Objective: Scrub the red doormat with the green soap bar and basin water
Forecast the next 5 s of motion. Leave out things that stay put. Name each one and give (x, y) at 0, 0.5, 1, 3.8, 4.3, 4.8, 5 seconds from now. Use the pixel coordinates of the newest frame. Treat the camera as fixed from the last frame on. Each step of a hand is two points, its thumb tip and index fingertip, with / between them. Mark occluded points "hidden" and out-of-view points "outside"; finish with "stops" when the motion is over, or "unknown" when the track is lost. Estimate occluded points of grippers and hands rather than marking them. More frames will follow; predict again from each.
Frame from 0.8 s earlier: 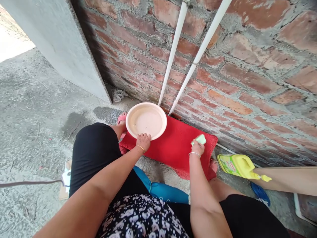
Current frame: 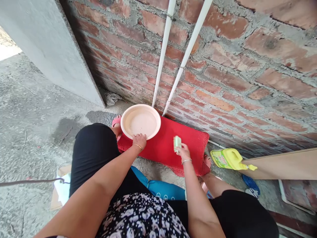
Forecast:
light green soap-bar-shaped scrub brush: (177, 143) (180, 141) hidden (170, 149) (164, 149) (189, 144) (167, 140)

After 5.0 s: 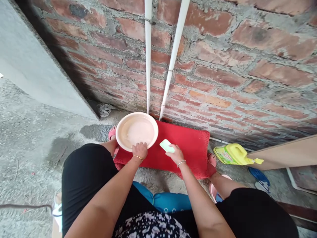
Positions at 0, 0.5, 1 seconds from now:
light green soap-bar-shaped scrub brush: (167, 146) (170, 128) (204, 148)
right hand: (167, 152)/(170, 146) (167, 132)/(171, 130) (205, 147)/(201, 145)

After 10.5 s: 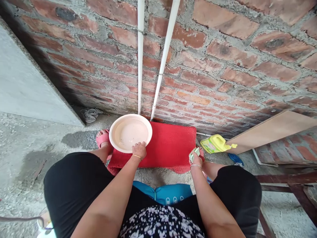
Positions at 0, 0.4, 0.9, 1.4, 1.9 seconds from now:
light green soap-bar-shaped scrub brush: (194, 154) (161, 151) (161, 149) (160, 146) (165, 151)
right hand: (189, 149)/(189, 152) (161, 158)/(164, 154) unknown

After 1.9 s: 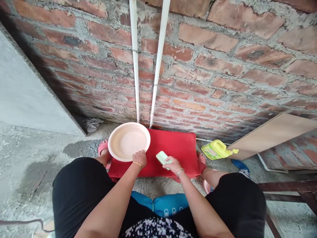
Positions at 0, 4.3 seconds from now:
light green soap-bar-shaped scrub brush: (163, 159) (181, 136)
right hand: (165, 163)/(169, 159) (178, 136)/(181, 137)

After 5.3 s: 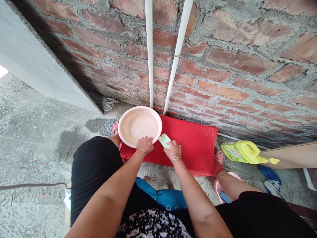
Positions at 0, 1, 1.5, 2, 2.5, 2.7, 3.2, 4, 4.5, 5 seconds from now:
light green soap-bar-shaped scrub brush: (165, 141) (167, 134) (215, 145) (187, 131) (175, 122) (165, 118) (221, 138) (209, 136) (167, 130) (166, 137)
right hand: (167, 148)/(169, 145) (165, 140)/(168, 137) (206, 145)/(210, 146) (186, 138)/(189, 136) (173, 127)/(176, 126) (163, 124)/(166, 122) (213, 139)/(218, 140) (203, 139)/(207, 139) (166, 136)/(168, 133) unknown

